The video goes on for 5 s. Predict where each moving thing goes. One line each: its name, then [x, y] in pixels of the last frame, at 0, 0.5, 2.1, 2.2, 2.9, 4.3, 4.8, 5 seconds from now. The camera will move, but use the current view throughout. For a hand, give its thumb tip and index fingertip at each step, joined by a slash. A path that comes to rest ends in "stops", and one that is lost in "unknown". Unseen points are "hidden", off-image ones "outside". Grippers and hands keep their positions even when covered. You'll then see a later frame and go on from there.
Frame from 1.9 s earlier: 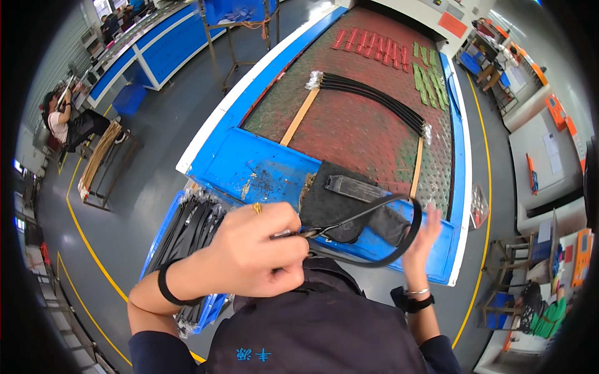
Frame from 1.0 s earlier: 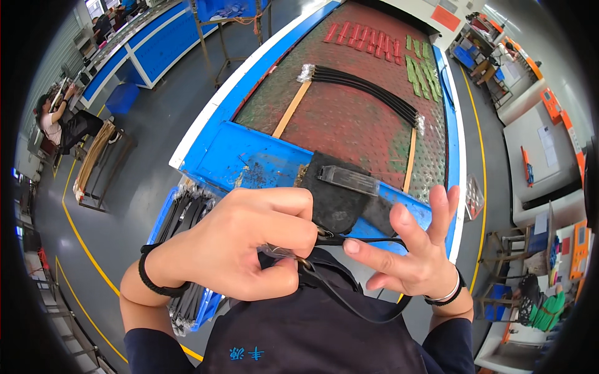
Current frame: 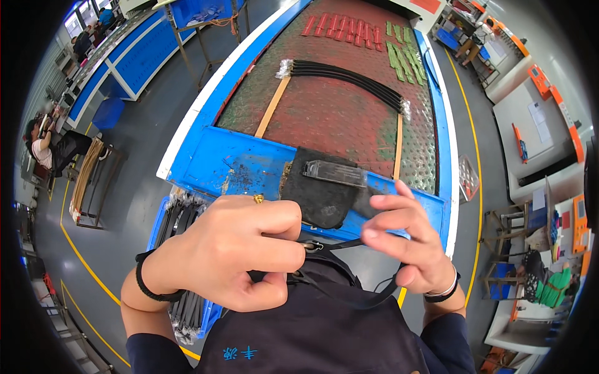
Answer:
black leather strap with metal clasps: [391, 285] [389, 269] [268, 48] [268, 47] [275, 82] [353, 136] [366, 123] [372, 128]
clear plastic edge-paint applicator: [335, 173] [335, 173] [335, 173] [335, 173] [352, 177] [305, 256] [334, 254] [297, 271]
left hand: [265, 268]/[277, 267] [266, 275]/[275, 274] [181, 183]/[188, 179] [179, 186]/[187, 182] [201, 208]/[198, 200] [268, 240]/[270, 235] [263, 246]/[270, 235] [264, 250]/[272, 239]
right hand: [404, 278]/[360, 234] [388, 308]/[339, 252] [366, 218]/[377, 204] [367, 215]/[378, 200] [377, 184]/[384, 166] [442, 243]/[448, 166] [454, 238]/[457, 164] [449, 241]/[450, 162]

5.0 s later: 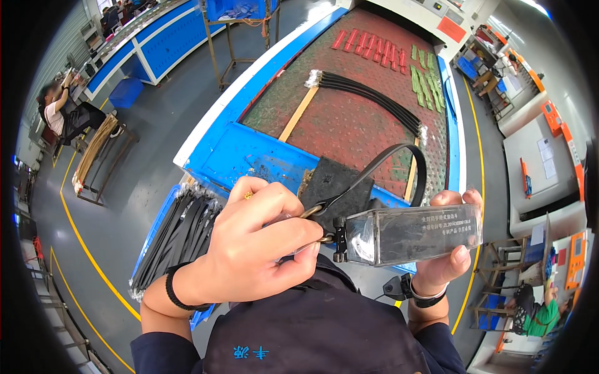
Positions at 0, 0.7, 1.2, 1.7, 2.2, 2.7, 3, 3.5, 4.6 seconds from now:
black leather strap with metal clasps: [413, 148] [432, 142] [287, 101] [350, 29] [406, 32] [426, 30] [432, 35] [455, 53] [405, 142]
clear plastic edge-paint applicator: [412, 235] [463, 241] [384, 186] [355, 188] stops
left hand: [299, 245]/[313, 235] [292, 244]/[301, 231] [205, 178]/[209, 182] [275, 221]/[267, 214] [306, 229]/[307, 222] [308, 241]/[318, 235] [313, 241]/[318, 240] [312, 243]/[320, 250] [305, 235]/[301, 228]
right hand: [462, 250]/[466, 185] [497, 266]/[506, 209] [396, 197]/[412, 184] [384, 217]/[396, 203] [388, 255]/[382, 226] [342, 292]/[337, 249] [341, 299]/[337, 256] [346, 304]/[338, 254] [403, 254]/[401, 232]

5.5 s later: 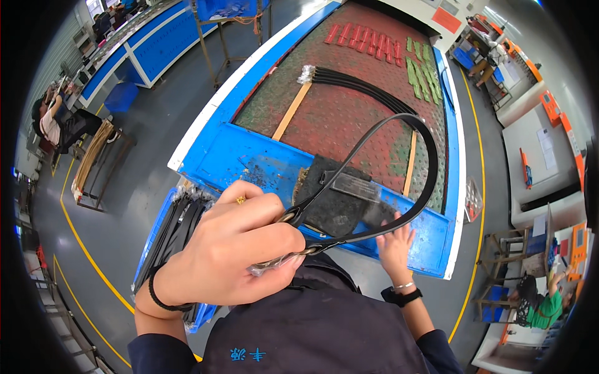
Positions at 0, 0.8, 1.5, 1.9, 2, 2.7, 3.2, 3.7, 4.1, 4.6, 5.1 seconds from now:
black leather strap with metal clasps: [416, 122] [427, 149] [431, 148] [442, 147] [449, 140] [440, 131] [461, 73] [484, 72] [429, 58] [389, 125] [372, 126]
left hand: [292, 259]/[290, 250] [313, 268]/[314, 262] [311, 269]/[316, 264] [306, 269]/[307, 264] [305, 267]/[307, 262] [331, 189]/[338, 197] [405, 191]/[408, 184] [409, 189]/[420, 161] [338, 130]/[347, 131] [280, 113]/[286, 105] [279, 106]/[279, 104]
right hand: [379, 235]/[384, 224] [405, 304]/[360, 253] [408, 298]/[363, 248] [464, 270]/[448, 215] [448, 247]/[443, 214] [377, 238]/[385, 226] [418, 213]/[405, 201] [414, 171]/[404, 179] [447, 171]/[442, 175] [457, 187]/[456, 191] [449, 178]/[449, 179]

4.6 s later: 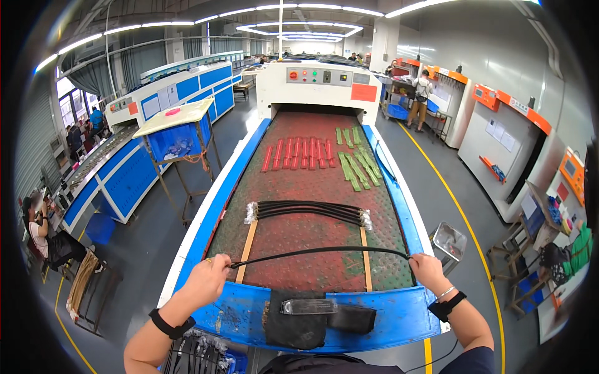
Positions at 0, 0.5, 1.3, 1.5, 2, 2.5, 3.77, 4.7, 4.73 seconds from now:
black leather strap with metal clasps: [320, 250] [313, 253] [309, 222] stops
left hand: [226, 272]/[228, 265] [229, 259]/[228, 257] [249, 225]/[248, 225] stops
right hand: [412, 261]/[414, 264] [403, 257]/[404, 257] [373, 233]/[373, 232] [371, 232]/[372, 231] stops

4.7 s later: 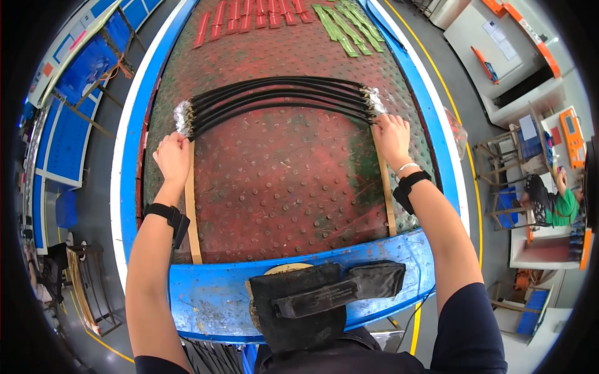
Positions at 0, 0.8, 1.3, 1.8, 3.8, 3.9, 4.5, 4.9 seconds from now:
left hand: [185, 141]/[183, 142] [189, 141]/[187, 142] [180, 195]/[171, 188] [186, 227]/[176, 222] [202, 283]/[183, 273] [204, 282]/[184, 271] unknown
right hand: [377, 127]/[379, 124] [381, 126]/[383, 125] [410, 186]/[414, 177] [421, 270]/[426, 257] [387, 214]/[398, 206] [387, 214]/[399, 206] [380, 212]/[394, 205] [402, 228]/[409, 217]

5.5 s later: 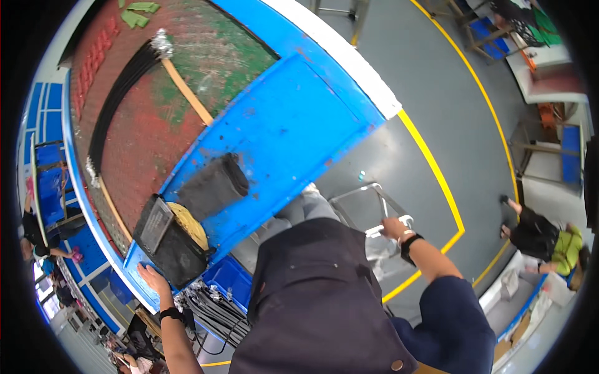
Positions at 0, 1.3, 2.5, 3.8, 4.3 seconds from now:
right hand: [382, 233]/[383, 228] [383, 200]/[387, 202] [345, 185]/[349, 186] [277, 187]/[275, 183] [273, 191]/[271, 189]

